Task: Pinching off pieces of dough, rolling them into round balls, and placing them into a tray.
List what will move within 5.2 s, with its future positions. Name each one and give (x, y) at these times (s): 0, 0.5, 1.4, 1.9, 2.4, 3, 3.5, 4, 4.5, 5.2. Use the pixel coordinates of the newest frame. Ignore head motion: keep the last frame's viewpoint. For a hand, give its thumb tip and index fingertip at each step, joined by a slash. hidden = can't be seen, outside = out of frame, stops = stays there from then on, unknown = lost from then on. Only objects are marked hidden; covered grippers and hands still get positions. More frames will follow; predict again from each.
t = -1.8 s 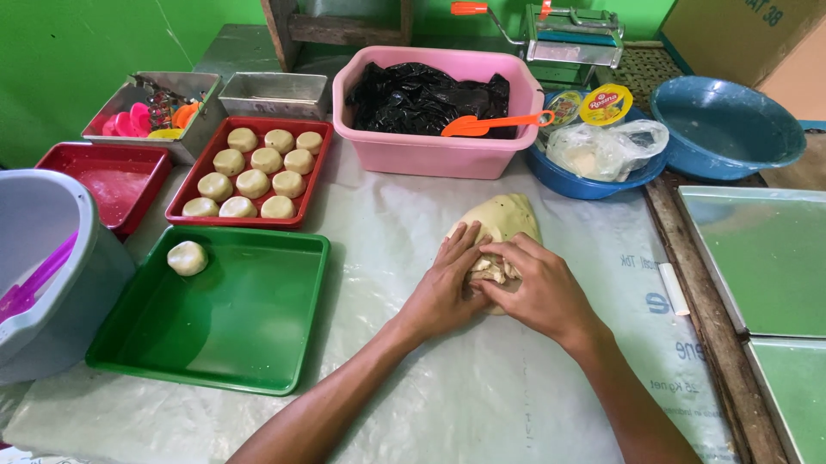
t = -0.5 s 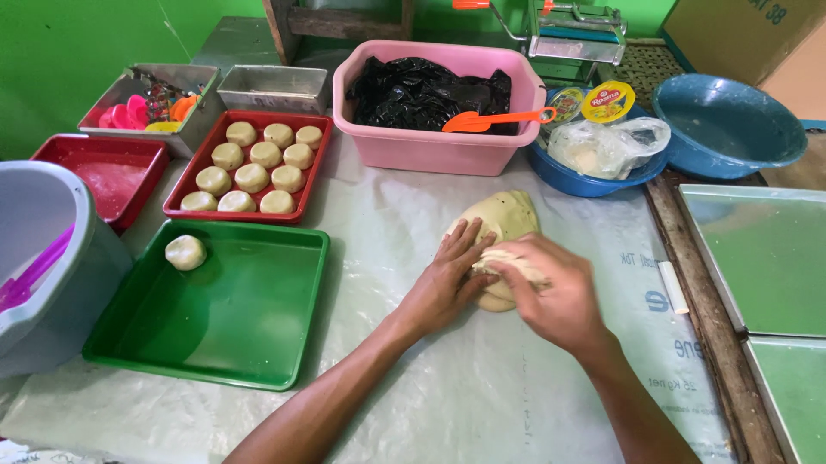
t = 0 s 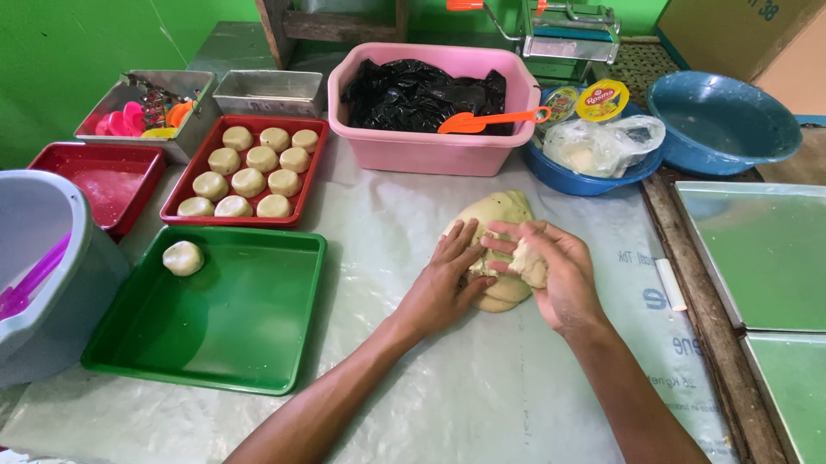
small piece of pale dough: (530, 264) (542, 270) (438, 264) (419, 253) (426, 265) (433, 266) (444, 279) (435, 263) hidden hidden
left hand: (495, 283)/(494, 238) (495, 290)/(491, 235) (466, 253)/(449, 214) (436, 233)/(432, 211) (452, 243)/(453, 265) (461, 248)/(461, 266) (460, 244)/(476, 240) (460, 240)/(471, 231) (452, 224)/(428, 277) (405, 239)/(477, 221)
right hand: (529, 227)/(512, 225) (546, 213)/(530, 263) (458, 287)/(449, 235) (469, 283)/(469, 255) (470, 279)/(467, 276) (488, 255)/(478, 244) (448, 276)/(442, 261) (468, 270)/(465, 239) (466, 267)/(461, 249) (455, 281)/(448, 247)

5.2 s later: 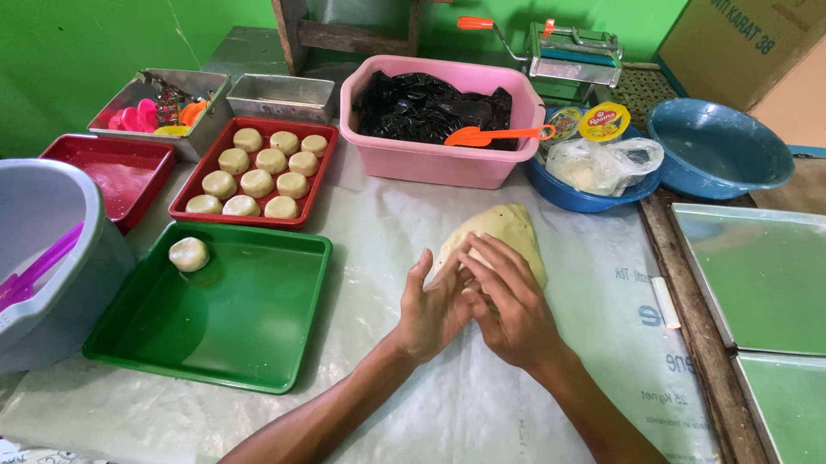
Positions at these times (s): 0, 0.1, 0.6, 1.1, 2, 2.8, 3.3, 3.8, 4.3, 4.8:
small piece of pale dough: hidden hidden hidden (453, 290) (435, 280) hidden hidden (439, 291) (490, 308) (503, 316)
left hand: (417, 246)/(487, 231) (424, 255)/(489, 251) (461, 259)/(486, 252) (444, 248)/(462, 230) (434, 234)/(458, 279) (434, 236)/(489, 239) (398, 190)/(454, 211) (414, 239)/(425, 182) (492, 325)/(484, 222) (525, 380)/(508, 248)
right hand: (465, 290)/(459, 255) (479, 277)/(474, 254) (519, 270)/(507, 317) (470, 300)/(451, 262) (451, 305)/(464, 243) (441, 295)/(452, 248) (421, 291)/(408, 247) (449, 281)/(444, 216) (513, 259)/(491, 213) (545, 253)/(517, 201)

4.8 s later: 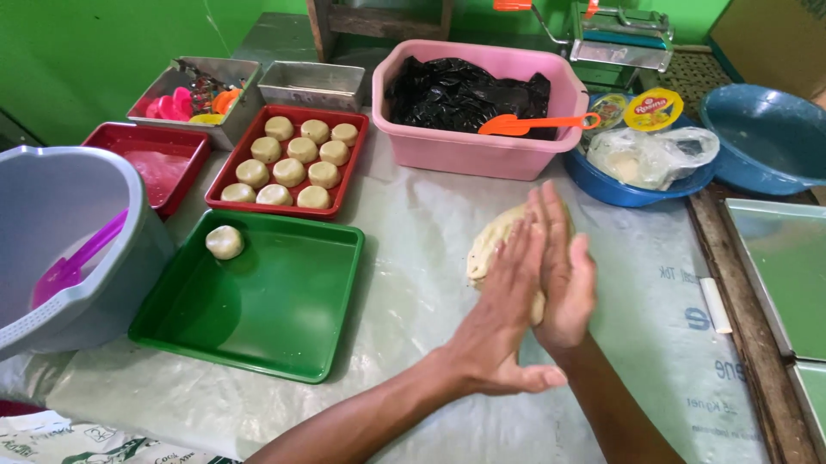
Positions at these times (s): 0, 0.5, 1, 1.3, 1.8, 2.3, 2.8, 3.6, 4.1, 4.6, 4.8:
small piece of pale dough: (534, 305) (533, 302) (500, 281) (515, 288) (545, 300) (464, 276) (467, 295) (477, 280) (472, 295) (528, 300) (462, 285)
left hand: (559, 371)/(541, 236) (571, 382)/(532, 229) (535, 307)/(488, 199) (578, 370)/(555, 231) (567, 369)/(535, 233) (436, 246)/(431, 175) (430, 263)/(419, 177) (485, 259)/(447, 183) (461, 260)/(441, 174) (553, 384)/(533, 233) (442, 232)/(425, 179)
right hand: (579, 241)/(548, 187) (611, 238)/(537, 183) (570, 242)/(517, 191) (547, 254)/(525, 206) (614, 244)/(568, 180) (483, 297)/(472, 226) (491, 270)/(459, 234) (514, 290)/(477, 223) (505, 276)/(465, 240) (576, 239)/(534, 210) (478, 287)/(464, 235)

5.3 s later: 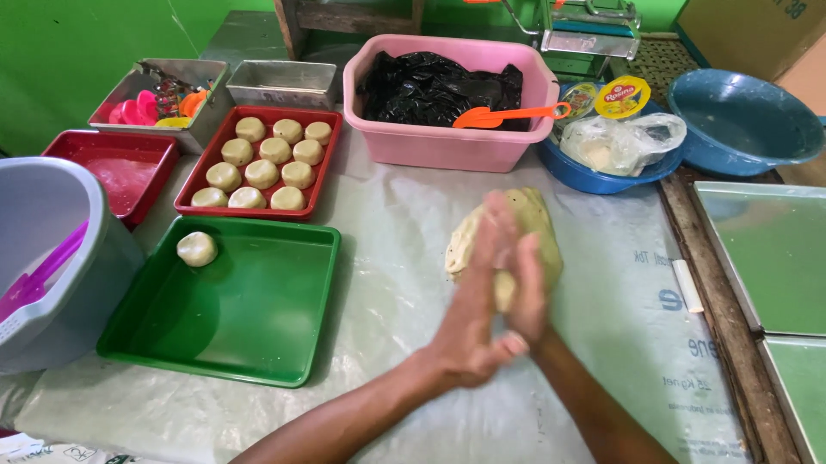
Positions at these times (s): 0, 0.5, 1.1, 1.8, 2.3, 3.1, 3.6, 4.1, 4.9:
small piece of pale dough: (503, 291) (504, 293) (470, 283) (464, 248) (426, 233) (424, 260) (421, 267) (438, 258) (485, 250)
left hand: (515, 337)/(494, 224) (518, 324)/(487, 224) (444, 243)/(453, 204) (482, 235)/(483, 252) (446, 218)/(445, 221) (421, 219)/(432, 241) (406, 215)/(435, 256) (412, 216)/(449, 243) (488, 265)/(465, 211)
right hand: (532, 241)/(497, 199) (556, 249)/(516, 182) (497, 298)/(459, 205) (450, 267)/(461, 207) (482, 284)/(483, 252) (486, 271)/(480, 274) (474, 283)/(473, 259) (474, 267)/(475, 261) (478, 263)/(482, 230)

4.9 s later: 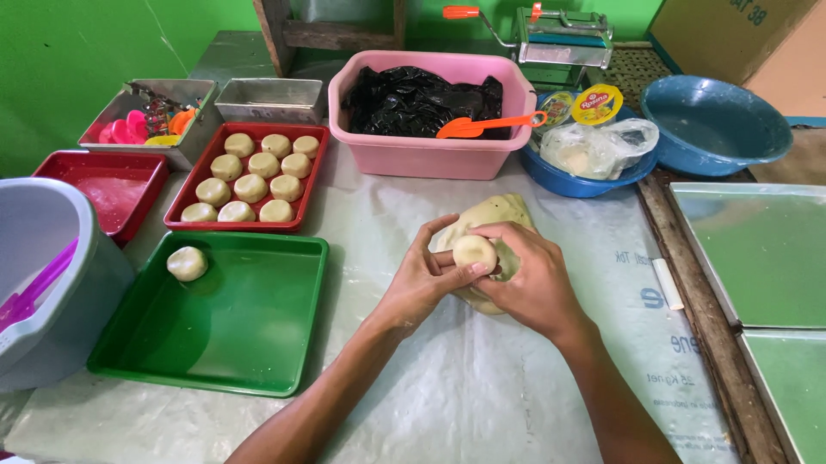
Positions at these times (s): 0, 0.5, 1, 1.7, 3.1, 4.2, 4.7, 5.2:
small piece of pale dough: (474, 255) (476, 275) (470, 273) (463, 266) (451, 272) stops
left hand: (476, 270)/(454, 218) (471, 264)/(459, 222) (478, 273)/(461, 225) (494, 292)/(465, 226) (488, 291)/(473, 280) (492, 295)/(474, 279) (489, 298)/(473, 275) (495, 294)/(473, 274)
right hand: (467, 268)/(469, 235) (445, 277)/(453, 257) (441, 290)/(452, 257) (452, 279)/(451, 258) (448, 278)/(436, 255) (446, 277)/(431, 258) (437, 280)/(424, 263) (439, 281)/(428, 254)

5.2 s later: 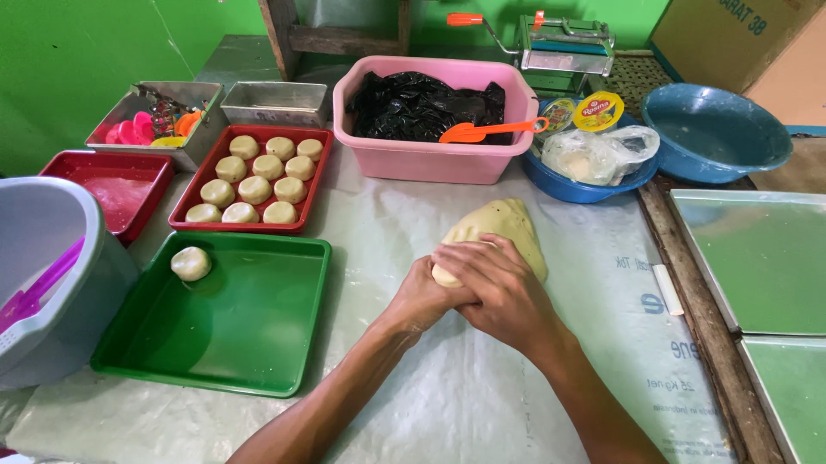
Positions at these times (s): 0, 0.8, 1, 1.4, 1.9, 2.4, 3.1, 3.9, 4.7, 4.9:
small piece of pale dough: (450, 271) (463, 259) (468, 269) (478, 271) (476, 279) (475, 278) (479, 278) (457, 266) stops
left hand: (497, 297)/(475, 277) (467, 254)/(451, 224) (475, 266)/(453, 224) (485, 279)/(468, 227) (474, 265)/(459, 227) (483, 280)/(465, 231) (488, 285)/(471, 239) (495, 277)/(482, 275) (494, 291)/(477, 278) (491, 289)/(475, 280)
right hand: (442, 283)/(431, 256) (445, 279)/(462, 236) (445, 291)/(446, 240) (449, 290)/(457, 252) (443, 291)/(447, 266) (444, 298)/(451, 261) (444, 286)/(452, 266) (452, 280)/(449, 251) (458, 279)/(445, 249) (450, 281)/(443, 255)

